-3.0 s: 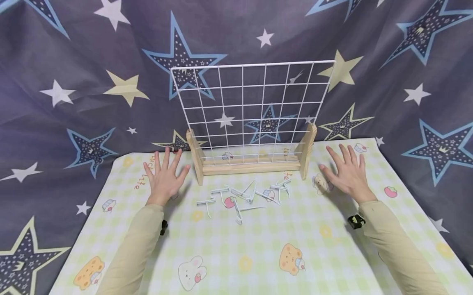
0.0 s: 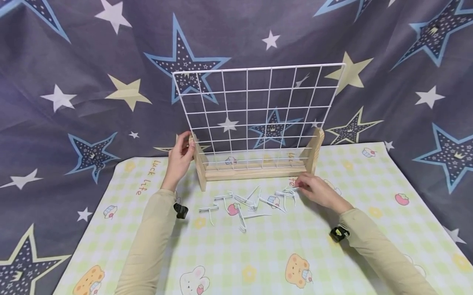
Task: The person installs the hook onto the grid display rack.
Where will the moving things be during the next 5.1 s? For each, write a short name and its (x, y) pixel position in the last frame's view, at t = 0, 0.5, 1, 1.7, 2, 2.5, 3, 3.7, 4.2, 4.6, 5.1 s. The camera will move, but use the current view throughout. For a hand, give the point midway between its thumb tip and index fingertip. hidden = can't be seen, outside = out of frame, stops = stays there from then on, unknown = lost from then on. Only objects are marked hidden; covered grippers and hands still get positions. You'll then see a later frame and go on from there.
white metal hook: (292, 192) (298, 190) (299, 189) (300, 180) (300, 173) (301, 161) (310, 143) (320, 122) (324, 113) (320, 115) (318, 118)
right hand: (291, 187) (299, 187) (299, 188) (300, 180) (298, 174) (303, 161) (310, 145) (319, 125) (323, 117) (320, 119) (316, 128)

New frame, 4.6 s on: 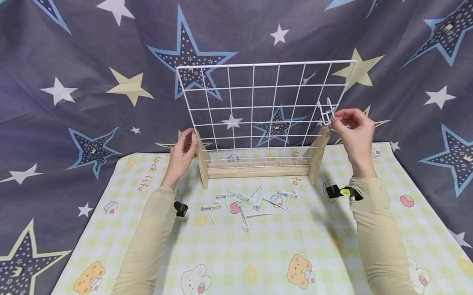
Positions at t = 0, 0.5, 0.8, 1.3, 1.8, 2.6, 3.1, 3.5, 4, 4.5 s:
right hand: (327, 118) (323, 127) (322, 133) (318, 145) (307, 159) (293, 180) (285, 197) (284, 198) (285, 196) (287, 192)

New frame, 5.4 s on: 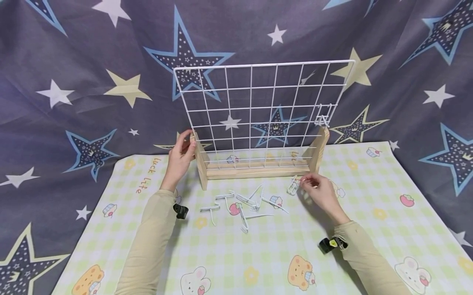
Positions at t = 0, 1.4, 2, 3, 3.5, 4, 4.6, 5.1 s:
white metal hook: (294, 185) (297, 171) (298, 160) (300, 139) (299, 144) (294, 144) stops
right hand: (295, 181) (299, 170) (301, 159) (301, 138) (295, 147) (289, 152) (291, 158) (285, 169)

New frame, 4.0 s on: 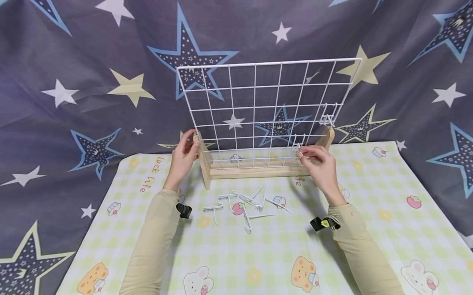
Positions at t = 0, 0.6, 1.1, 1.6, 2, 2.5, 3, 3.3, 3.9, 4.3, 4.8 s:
right hand: (294, 152) (295, 158) (289, 169) (281, 175) (272, 182) (260, 190) (260, 194) (262, 196) (263, 199) (263, 199) (269, 200)

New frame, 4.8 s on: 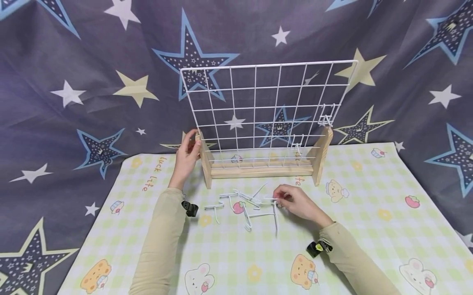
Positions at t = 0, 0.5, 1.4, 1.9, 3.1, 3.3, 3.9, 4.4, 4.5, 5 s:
long white metal hook: (274, 209) (280, 204) (271, 188) (269, 178) (279, 144) (282, 136) (287, 121) (291, 107) (291, 106) (293, 95)
right hand: (269, 199) (274, 194) (267, 178) (268, 169) (280, 139) (283, 132) (286, 120) (290, 108) (290, 107) (292, 97)

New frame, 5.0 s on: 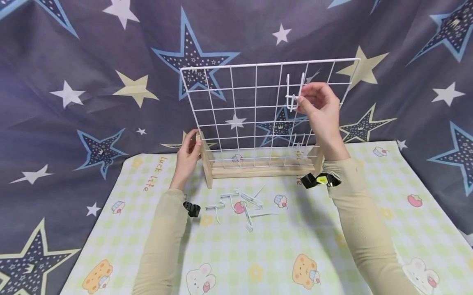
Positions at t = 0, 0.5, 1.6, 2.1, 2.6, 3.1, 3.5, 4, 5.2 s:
right hand: (293, 96) (290, 104) (300, 141) (294, 157) (275, 175) (267, 180) (256, 187) (247, 193) (251, 193)

